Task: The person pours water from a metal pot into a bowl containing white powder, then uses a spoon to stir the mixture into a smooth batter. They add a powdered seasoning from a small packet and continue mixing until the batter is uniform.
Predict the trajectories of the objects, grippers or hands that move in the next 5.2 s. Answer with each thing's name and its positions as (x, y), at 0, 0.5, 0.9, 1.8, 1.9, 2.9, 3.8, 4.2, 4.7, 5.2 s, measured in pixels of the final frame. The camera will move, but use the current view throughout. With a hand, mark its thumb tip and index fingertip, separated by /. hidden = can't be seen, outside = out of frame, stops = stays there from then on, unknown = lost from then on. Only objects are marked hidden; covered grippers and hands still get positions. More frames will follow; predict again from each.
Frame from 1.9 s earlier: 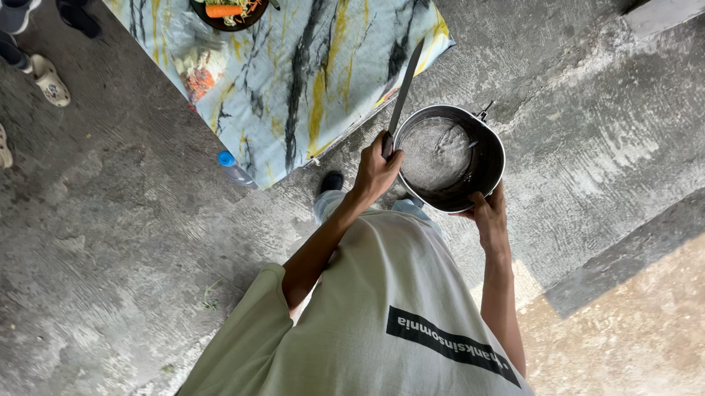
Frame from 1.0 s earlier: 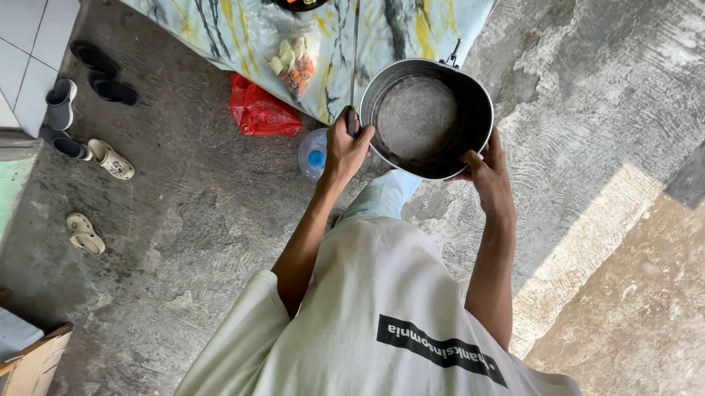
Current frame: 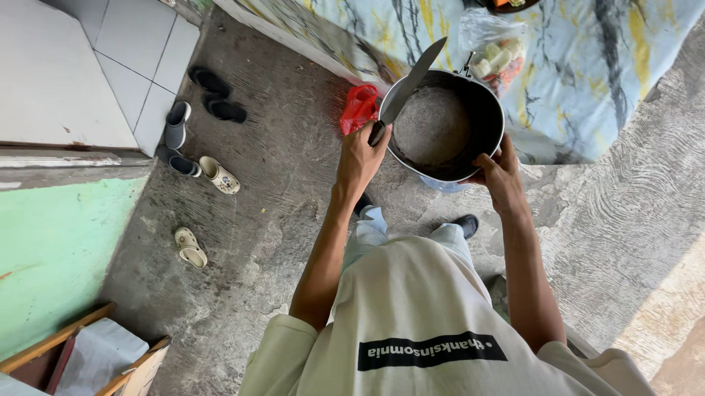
metal pot: (443, 125) (364, 71) (313, 11) outside outside (331, 2) (408, 9) (414, 21) (412, 24) (411, 18)
kitchen knife with dark handle: (407, 89) (325, 38) outside outside outside outside outside outside outside outside
left hand: (389, 127)/(382, 140) (312, 76)/(309, 88) (260, 14)/(259, 24) outside outside outside outside outside outside outside
right hand: (477, 156)/(485, 128) (401, 100)/(411, 71) (347, 42)/(354, 22) outside outside (350, 26)/(364, 6) (415, 41)/(432, 27) (424, 43)/(418, 50) stops

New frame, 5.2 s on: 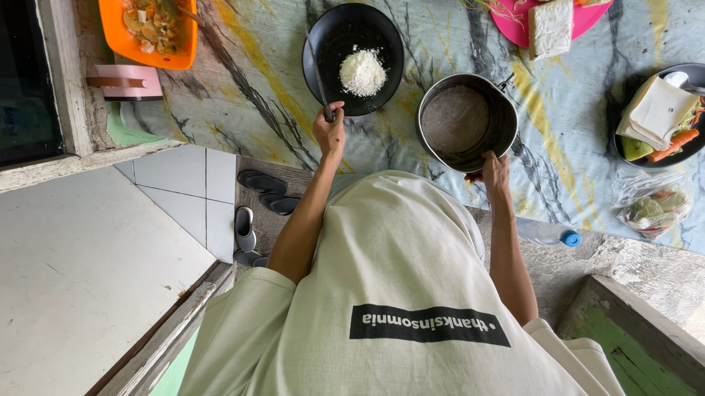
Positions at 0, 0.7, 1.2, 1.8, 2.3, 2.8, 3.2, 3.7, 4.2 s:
metal pot: (467, 122) (489, 109) (485, 97) (470, 76) (460, 70) (455, 67) (457, 65) stops
kitchen knife with dark handle: (319, 79) (361, 88) (375, 101) stops
black bowl of white powder: (352, 59) (386, 79) stops
left hand: (340, 108)/(341, 102) (367, 122)/(370, 119) (363, 132)/(365, 130) stops
right hand: (488, 152)/(483, 154) (513, 146)/(514, 137) (526, 123)/(522, 115) (522, 102)/(518, 93) (512, 90)/(513, 76) (507, 78)/(509, 69) (508, 81)/(515, 61) (506, 80)/(524, 49) (505, 78)/(528, 49)

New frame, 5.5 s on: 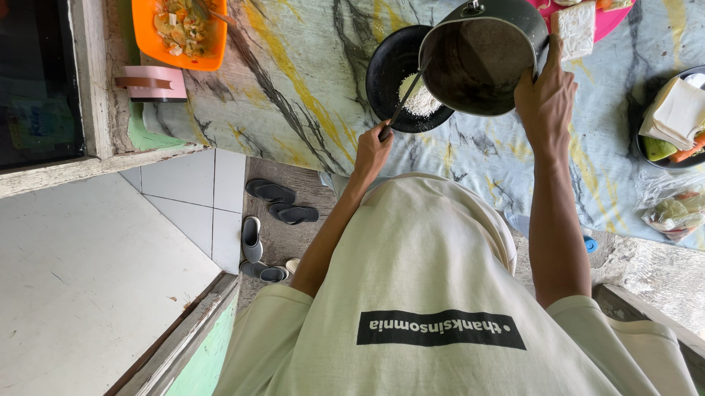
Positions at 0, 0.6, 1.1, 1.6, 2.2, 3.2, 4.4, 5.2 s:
metal pot: (481, 58) (479, 59) (479, 59) (478, 59) (475, 54) (479, 53) (433, 16) outside
kitchen knife with dark handle: (402, 103) (403, 104) (403, 105) (404, 106) (402, 104) (401, 102) (326, 91) (334, 103)
left hand: (391, 131)/(391, 122) (391, 133)/(391, 124) (392, 134)/(393, 124) (391, 134)/(393, 125) (389, 133)/(389, 123) (389, 133)/(389, 122) (338, 121)/(334, 119) (331, 129)/(320, 121)
right hand: (532, 70)/(561, 36) (528, 72)/(555, 34) (529, 71)/(556, 31) (529, 71)/(554, 35) (527, 66)/(546, 24) (531, 65)/(556, 25) (477, 36)/(480, 4) (392, 19)/(391, 8)

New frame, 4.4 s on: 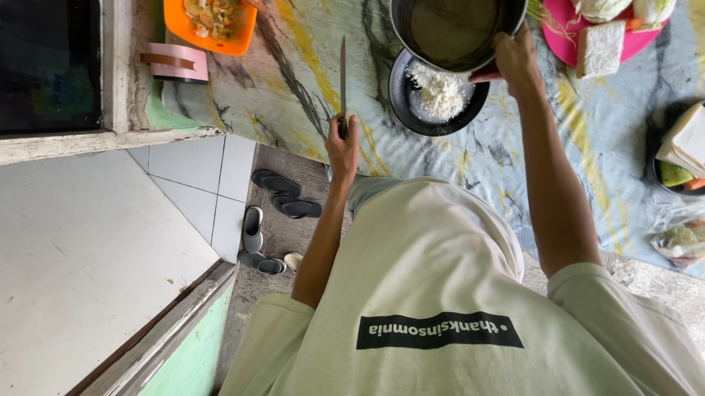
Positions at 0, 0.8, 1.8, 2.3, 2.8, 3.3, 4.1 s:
metal pot: (458, 19) outside stops
kitchen knife with dark handle: (343, 88) (349, 101) (337, 104) stops
black plate of vegetables and wrappers: (685, 152) (685, 152) outside (651, 163) (622, 148) stops
metal spoon: outside outside outside outside outside (651, 179) (701, 134)
left hand: (353, 119)/(349, 117) (344, 127)/(334, 118) (363, 114)/(357, 104) (373, 110)/(373, 102) (377, 112)/(379, 104) (379, 113)/(380, 106) (377, 115)/(371, 104)
right hand: (500, 42)/(505, 9) (415, 19)/(415, 9) (668, 202)/(658, 192) (594, 164)/(587, 157) (647, 200)/(655, 194) (651, 199)/(657, 193) (703, 158)/(695, 157)

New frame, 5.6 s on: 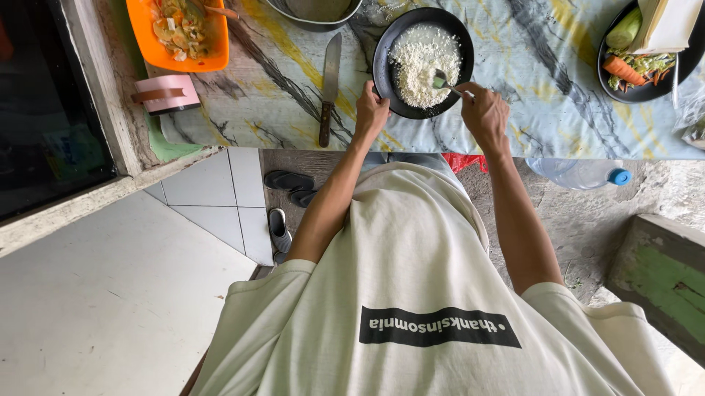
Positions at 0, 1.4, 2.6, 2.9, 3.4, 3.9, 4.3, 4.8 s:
black bowl of white powder: (423, 63) (434, 66) (434, 65) (431, 62) (437, 70) (441, 73) stops
metal spoon: (453, 88) (529, 71) (477, 71) (502, 83) (534, 70) (539, 64) (564, 63) (517, 65)
left hand: (387, 98)/(375, 81) (391, 94)/(381, 77) (392, 96)/(380, 79) (391, 96)/(378, 79) (396, 96)/(387, 77) (398, 99)/(389, 80) stops
right hand: (467, 89)/(459, 88) (518, 64)/(506, 66) (473, 69)/(465, 72) (489, 84)/(479, 85) (483, 87)/(472, 85) (489, 76)/(479, 73) (511, 81)/(499, 72) (474, 75)/(459, 71)

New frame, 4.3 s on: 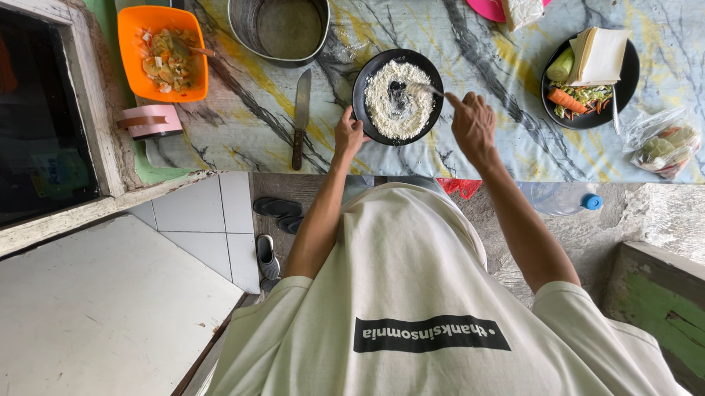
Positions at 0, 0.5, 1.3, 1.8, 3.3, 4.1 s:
metal spoon: (434, 91) (414, 94) (439, 75) (451, 108) (426, 129) (435, 110)
right hand: (460, 104)/(449, 96) (424, 99)/(411, 95) (466, 89)/(454, 81) (478, 117)/(462, 109) (440, 126)/(434, 128) (457, 115)/(447, 114)

